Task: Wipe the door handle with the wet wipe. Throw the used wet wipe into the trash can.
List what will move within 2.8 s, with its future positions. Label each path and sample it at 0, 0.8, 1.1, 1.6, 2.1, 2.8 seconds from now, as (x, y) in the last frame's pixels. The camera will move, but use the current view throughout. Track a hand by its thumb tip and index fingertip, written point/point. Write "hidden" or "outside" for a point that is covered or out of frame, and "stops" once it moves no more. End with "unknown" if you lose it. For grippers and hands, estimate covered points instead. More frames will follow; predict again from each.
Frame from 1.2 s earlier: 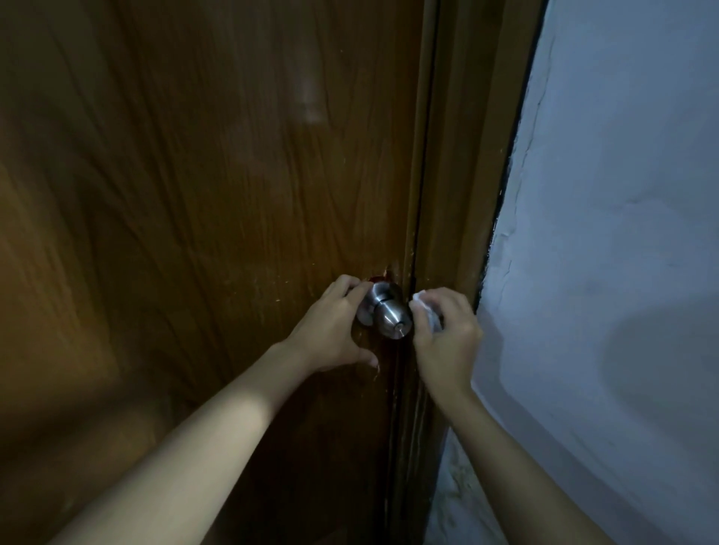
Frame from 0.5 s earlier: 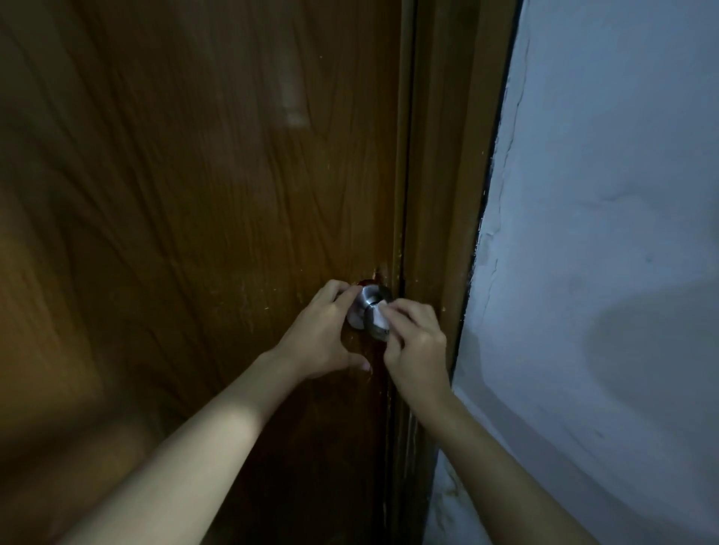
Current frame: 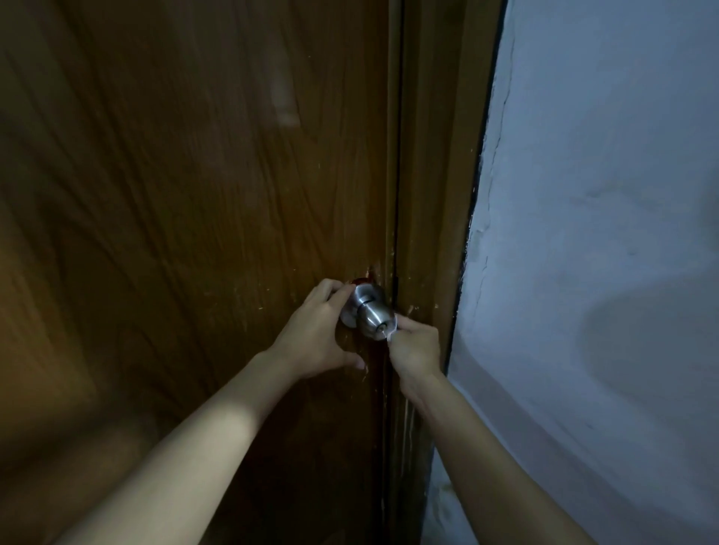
white wet wipe: (392, 329) (385, 311) (411, 319) (472, 445) outside outside
left hand: (369, 360)/(357, 276) (378, 356)/(360, 277) (379, 345)/(361, 279) (478, 428)/(473, 408) outside outside
right hand: (390, 330)/(375, 314) (391, 316)/(367, 310) (422, 330)/(406, 319) (476, 451)/(450, 440) outside outside

